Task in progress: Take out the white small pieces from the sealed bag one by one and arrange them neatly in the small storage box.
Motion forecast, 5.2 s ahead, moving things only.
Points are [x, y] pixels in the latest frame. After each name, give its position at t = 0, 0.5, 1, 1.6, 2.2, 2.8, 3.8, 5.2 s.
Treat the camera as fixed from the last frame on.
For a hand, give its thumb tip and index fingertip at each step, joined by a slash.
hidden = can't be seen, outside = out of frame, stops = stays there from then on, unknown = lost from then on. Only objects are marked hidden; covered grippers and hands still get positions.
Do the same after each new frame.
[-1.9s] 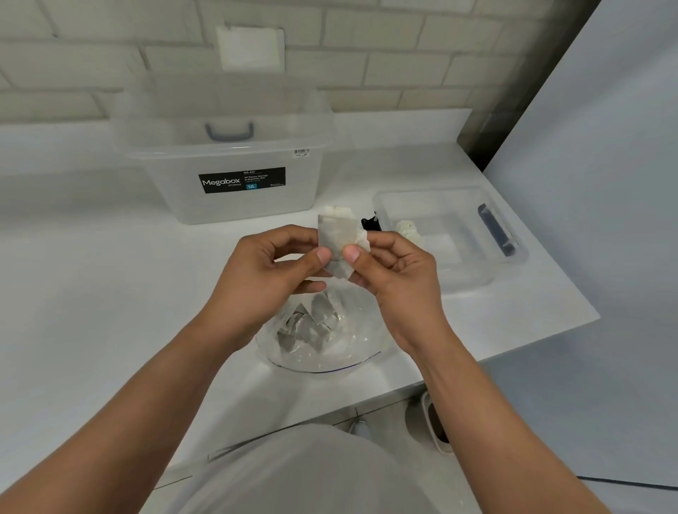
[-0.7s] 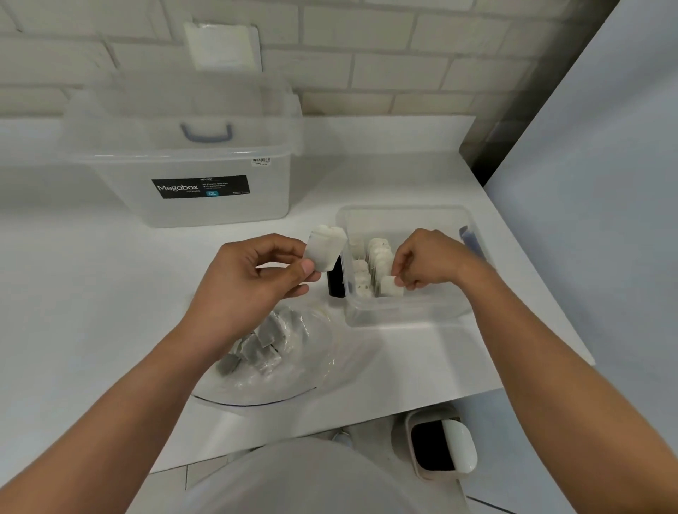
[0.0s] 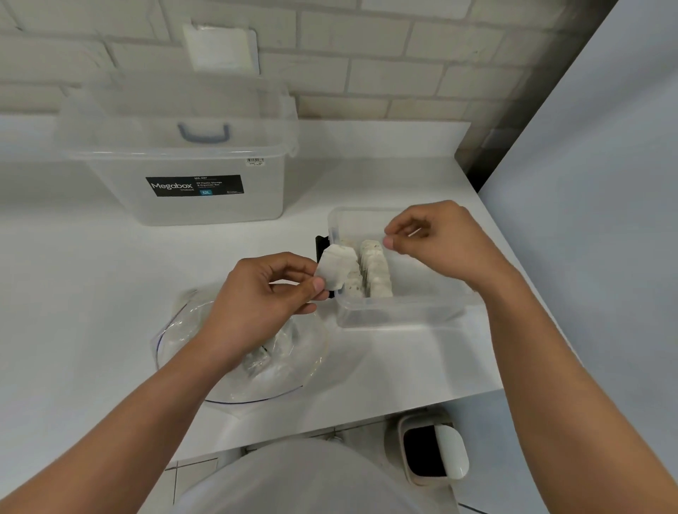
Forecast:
clear zip bag of sachets: [246, 355] [246, 355] [246, 355] [246, 355] [246, 355] [241, 314] [247, 321] [276, 316]
small white sachet: [337, 267] [374, 245] [380, 291] stops
small white sachet: hidden hidden hidden hidden hidden hidden [254, 315] [400, 252]
small white sachet: hidden hidden hidden hidden hidden hidden [247, 307] [362, 240]
left hand: [319, 283]/[320, 279] [347, 287]/[343, 261] [348, 306]/[354, 304] [344, 313]/[353, 299] [226, 342]/[221, 325] [197, 334]/[232, 264] [237, 304]/[239, 299] [347, 223]/[351, 223]
right hand: [384, 240]/[387, 236] [389, 239]/[387, 236] [386, 295]/[382, 288] [388, 296]/[390, 281] [259, 343]/[241, 344] [280, 320]/[266, 286] [265, 312]/[263, 307] [415, 242]/[405, 244]

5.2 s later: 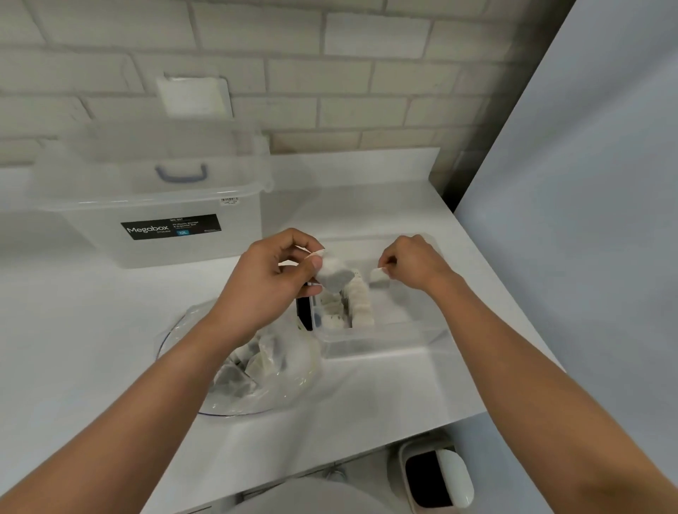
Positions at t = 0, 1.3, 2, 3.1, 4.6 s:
clear zip bag of sachets: [249, 362] [249, 362] [249, 362] [249, 362] [219, 363]
small white sachet: [334, 273] [361, 289] [381, 280] stops
left hand: [318, 258]/[321, 257] [368, 280]/[360, 253] [355, 333]/[321, 257] [356, 329]/[329, 249] [180, 367]/[223, 321]
right hand: [393, 267]/[384, 270] [372, 282]/[367, 273] [401, 278]/[391, 278] [390, 266]/[397, 258] [253, 377]/[267, 325]

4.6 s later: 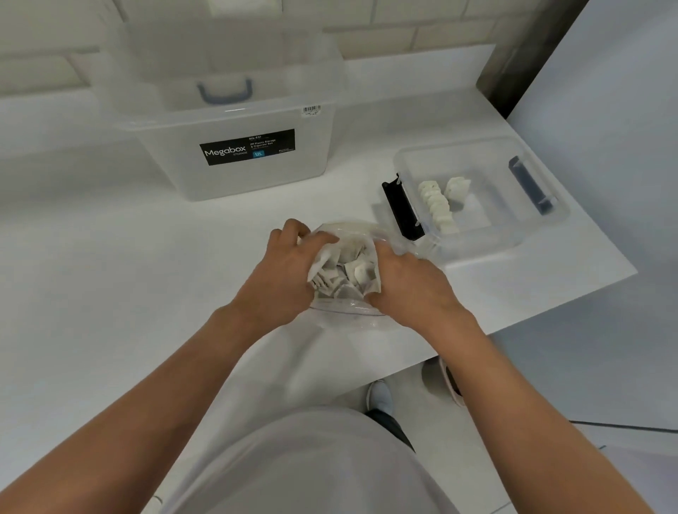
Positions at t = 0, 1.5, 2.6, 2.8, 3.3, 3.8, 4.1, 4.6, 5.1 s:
small white sachet: hidden [370, 228] [428, 209] [442, 205] [458, 204] [492, 164] [465, 199] [458, 195] [511, 190]
small white sachet: hidden [359, 228] [406, 210] [417, 206] [435, 202] [429, 183] [420, 185] [431, 179] [464, 185]
left hand: [300, 282]/[335, 236] [350, 239]/[330, 181] [444, 229]/[438, 208] [457, 226]/[450, 206] [470, 221]/[467, 203] [433, 201]/[446, 186] [428, 198]/[433, 189] [438, 201]/[438, 191] [460, 203]/[462, 190]
right hand: [365, 288]/[369, 239] [380, 250]/[377, 238] [449, 197]/[441, 186] [466, 191]/[458, 186] [482, 190]/[472, 194] [515, 140]/[501, 146] [487, 183]/[474, 190] [477, 179]/[471, 178] [486, 170]/[477, 168]

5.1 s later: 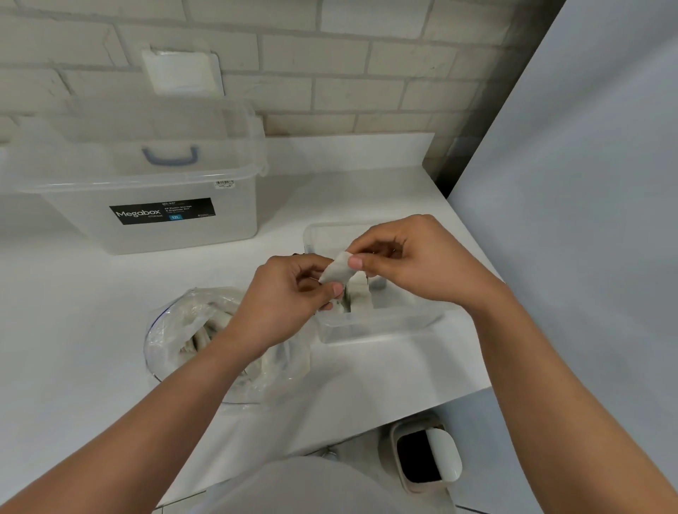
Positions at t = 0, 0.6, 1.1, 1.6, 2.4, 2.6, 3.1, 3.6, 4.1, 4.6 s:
clear zip bag of sachets: [222, 346] [222, 346] [222, 346] [222, 346] [232, 351] [229, 354] [229, 353] [215, 362] [227, 367] [227, 367]
small white sachet: [338, 270] [380, 271] [378, 274] stops
small white sachet: hidden hidden hidden hidden hidden hidden hidden [205, 346] [182, 319] [177, 315]
small white sachet: hidden hidden hidden hidden hidden hidden hidden [196, 357] [164, 328] [158, 326]
left hand: [339, 286]/[342, 273] [343, 316]/[348, 311] [344, 311]/[348, 310] [303, 321]/[307, 306] [166, 387]/[197, 317] [164, 390]/[198, 318] [171, 391]/[196, 324] [183, 380]/[185, 321] [164, 345]/[180, 315] [160, 343]/[160, 322]
right hand: [351, 259]/[346, 256] [397, 257]/[387, 261] [386, 265]/[387, 266] [390, 254]/[394, 251] [245, 367]/[250, 368] [235, 360]/[231, 357] [221, 371]/[217, 361] [208, 345]/[204, 324] [192, 324]/[199, 290] [190, 317]/[190, 301]

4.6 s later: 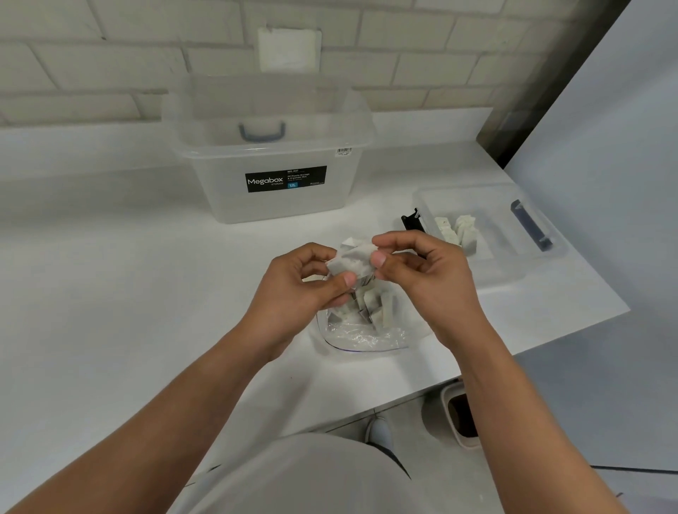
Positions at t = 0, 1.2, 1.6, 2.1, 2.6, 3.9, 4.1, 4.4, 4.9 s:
small white sachet: [360, 256] [370, 275] [491, 226] [500, 234] [478, 245] [481, 241] hidden hidden hidden
small white sachet: [346, 266] [364, 286] [396, 266] [450, 249] [463, 243] [502, 233] [491, 250] [484, 247] hidden
left hand: [351, 280]/[342, 264] [382, 306]/[376, 283] [404, 289]/[400, 274] [447, 268]/[449, 260] [461, 263]/[457, 256] [463, 271]/[469, 264] [464, 270]/[470, 265] [465, 267]/[471, 261] [393, 276]/[397, 265]
right hand: [376, 257]/[377, 243] [386, 271]/[378, 268] [485, 203]/[479, 200] [517, 214]/[507, 220] [496, 228]/[482, 232] [504, 222]/[493, 227] [496, 239]/[485, 246] [483, 238]/[480, 238] [478, 219]/[471, 215]

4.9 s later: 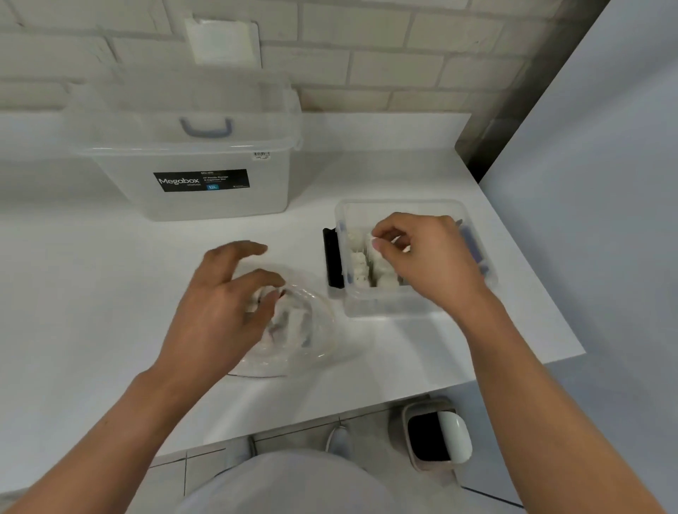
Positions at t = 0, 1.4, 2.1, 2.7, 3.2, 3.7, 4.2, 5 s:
clear zip bag of sachets: [281, 326] [259, 319] [262, 326] stops
small white sachet: hidden hidden [245, 292] [226, 287] [266, 277] [320, 256] [388, 209] [417, 279]
small white sachet: hidden hidden [234, 289] [208, 283] [242, 278] [295, 253] [281, 248] [311, 227]
small white sachet: hidden hidden hidden hidden [291, 285] [346, 287] [334, 323] [334, 323]
left hand: [272, 297]/[277, 285] [199, 332]/[218, 280] [216, 323]/[215, 270] [206, 308]/[227, 290] [240, 305]/[250, 294] [297, 273]/[307, 263] [288, 257]/[288, 262] [310, 246]/[304, 238]
right hand: [378, 241]/[374, 236] [231, 303]/[228, 307] [248, 305]/[250, 298] [233, 294]/[242, 272] [275, 275]/[279, 264] [326, 249]/[326, 243] [403, 202]/[405, 197] [425, 272]/[418, 273]

